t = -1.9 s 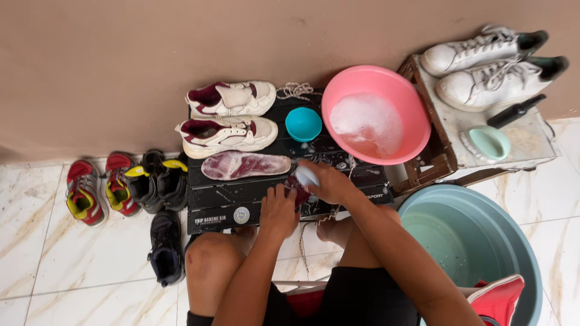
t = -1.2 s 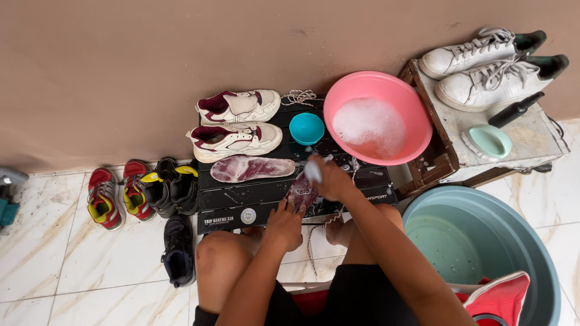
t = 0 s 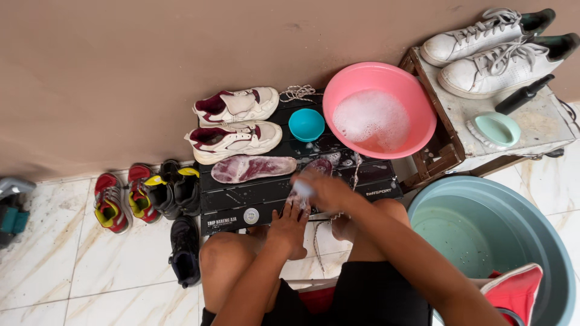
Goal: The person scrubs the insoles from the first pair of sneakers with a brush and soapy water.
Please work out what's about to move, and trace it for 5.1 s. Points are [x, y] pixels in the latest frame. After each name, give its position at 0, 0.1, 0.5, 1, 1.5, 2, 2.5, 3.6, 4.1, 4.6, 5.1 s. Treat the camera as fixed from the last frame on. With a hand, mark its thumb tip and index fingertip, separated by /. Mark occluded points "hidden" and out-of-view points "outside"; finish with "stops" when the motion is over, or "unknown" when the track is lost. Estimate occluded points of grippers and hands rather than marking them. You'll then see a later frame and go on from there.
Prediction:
small pale blue scrub brush: [303, 189] [324, 158] [305, 185] [325, 156] [321, 165] [311, 184] [310, 186] [313, 180] [333, 158] [317, 173] [318, 179]
left hand: [300, 251]/[308, 209] [304, 250]/[309, 207] [308, 247]/[310, 207] [307, 244]/[311, 205] [308, 247]/[312, 206] stops
right hand: [309, 199]/[293, 177] [326, 173]/[317, 149] [310, 195]/[293, 168] [327, 173]/[317, 147] [328, 175]/[314, 151] [315, 195]/[299, 173] [316, 195]/[301, 174] [320, 190]/[304, 167] [333, 171]/[329, 148] [312, 185]/[306, 160] [324, 191]/[311, 166]

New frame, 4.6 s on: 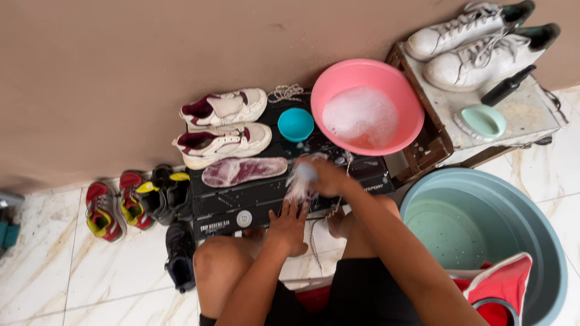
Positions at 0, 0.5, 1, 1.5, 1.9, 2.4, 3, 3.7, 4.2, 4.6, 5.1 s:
small pale blue scrub brush: [306, 173] [309, 179] [303, 186] [308, 172] [302, 178] [299, 185] [301, 180] [321, 166] [310, 184] [320, 163] [305, 187]
right hand: [302, 185]/[295, 160] [315, 190]/[300, 166] [309, 194]/[292, 173] [316, 184]/[301, 160] [300, 189]/[294, 166] [299, 194]/[284, 172] [306, 191]/[291, 166] [318, 181]/[317, 155] [311, 195]/[299, 173] [321, 176]/[317, 149] [303, 197]/[293, 174]

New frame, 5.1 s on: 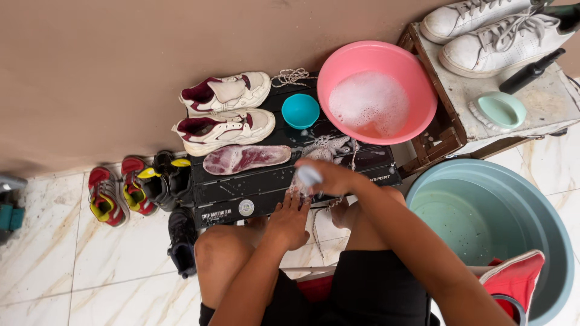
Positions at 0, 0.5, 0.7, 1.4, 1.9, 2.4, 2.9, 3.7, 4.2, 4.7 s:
small pale blue scrub brush: [309, 177] [313, 158] [314, 154] [322, 142] [310, 160] [302, 177] [333, 144] [309, 182] [335, 147] [325, 171]
left hand: [305, 233]/[307, 200] [308, 227]/[311, 194] [308, 227]/[310, 195] [310, 227]/[310, 195] [312, 227]/[310, 196] [312, 229]/[310, 201] [310, 226]/[311, 205] [311, 235]/[311, 205] [311, 233]/[312, 202] [317, 223]/[314, 198]
right hand: [307, 187]/[296, 163] [311, 171]/[307, 144] [315, 166]/[311, 139] [321, 154]/[318, 126] [312, 171]/[304, 147] [304, 184]/[290, 160] [328, 158]/[332, 127] [308, 194]/[298, 170] [329, 161]/[333, 131] [327, 185]/[315, 157]

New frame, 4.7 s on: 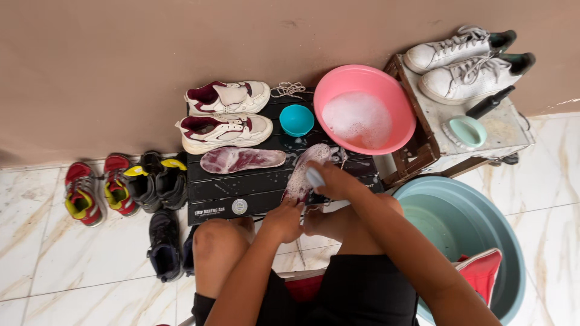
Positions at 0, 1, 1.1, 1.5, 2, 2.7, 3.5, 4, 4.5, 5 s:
small pale blue scrub brush: [314, 178] [300, 185] [304, 167] [317, 157] [300, 193] [302, 183] [320, 162] [298, 196] [316, 157] [295, 187]
left hand: [305, 227]/[302, 204] [301, 224]/[299, 210] [298, 226]/[298, 208] [295, 227]/[296, 213] [298, 230]/[295, 217] [297, 222]/[295, 215] [297, 228]/[298, 212] [301, 229]/[298, 215] [302, 230]/[300, 210] [301, 229]/[300, 210]
right hand: [316, 191]/[306, 165] [303, 194]/[286, 174] [307, 177]/[294, 155] [316, 168]/[314, 143] [297, 204]/[285, 182] [303, 193]/[294, 171] [324, 172]/[322, 147] [301, 208]/[285, 187] [316, 169]/[317, 145] [295, 193]/[279, 171]

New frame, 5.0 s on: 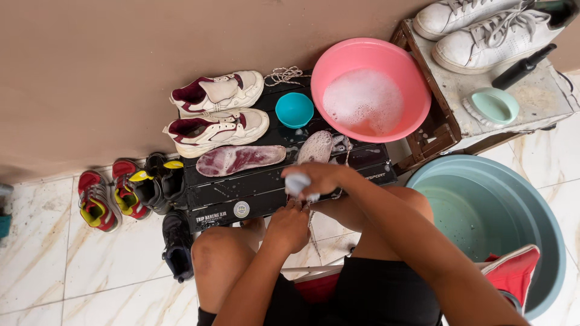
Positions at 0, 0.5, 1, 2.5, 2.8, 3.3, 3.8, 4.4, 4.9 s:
small pale blue scrub brush: [297, 184] [310, 146] [305, 170] [305, 179] [308, 172] [307, 171] [308, 167] [317, 149] [303, 183]
right hand: [298, 191]/[279, 168] [312, 158]/[302, 133] [306, 183]/[294, 160] [312, 192]/[297, 172] [318, 181]/[303, 162] [313, 180]/[300, 157] [315, 178]/[304, 158] [320, 162]/[312, 135] [312, 200]/[292, 182]

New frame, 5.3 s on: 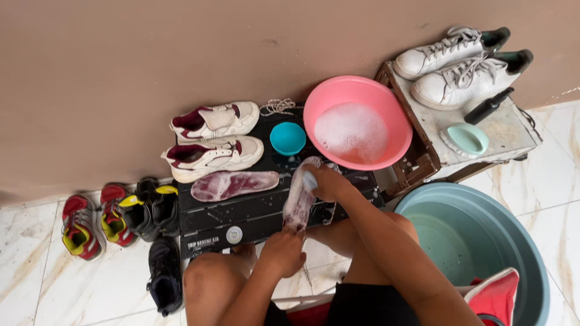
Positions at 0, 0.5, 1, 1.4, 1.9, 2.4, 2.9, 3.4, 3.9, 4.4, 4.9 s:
small pale blue scrub brush: [310, 181] [295, 207] [301, 192] [307, 180] [293, 213] [303, 186] [297, 214] [304, 187] [305, 182] [295, 204] [312, 173]
left hand: [304, 253]/[302, 234] [303, 252]/[300, 237] [304, 253]/[302, 232] [303, 253]/[301, 234] [303, 253]/[300, 231] [303, 251]/[303, 229] [305, 252]/[299, 240] [303, 249]/[299, 236] [304, 248]/[301, 232] [303, 243]/[301, 228] [301, 233]/[297, 221]
right hand: [314, 192]/[304, 167] [301, 221]/[285, 198] [306, 206]/[292, 185] [312, 192]/[301, 167] [299, 230]/[281, 207] [310, 199]/[297, 174] [301, 225]/[281, 204] [309, 204]/[298, 177] [309, 194]/[300, 172] [298, 216]/[283, 190] [313, 186]/[310, 158]

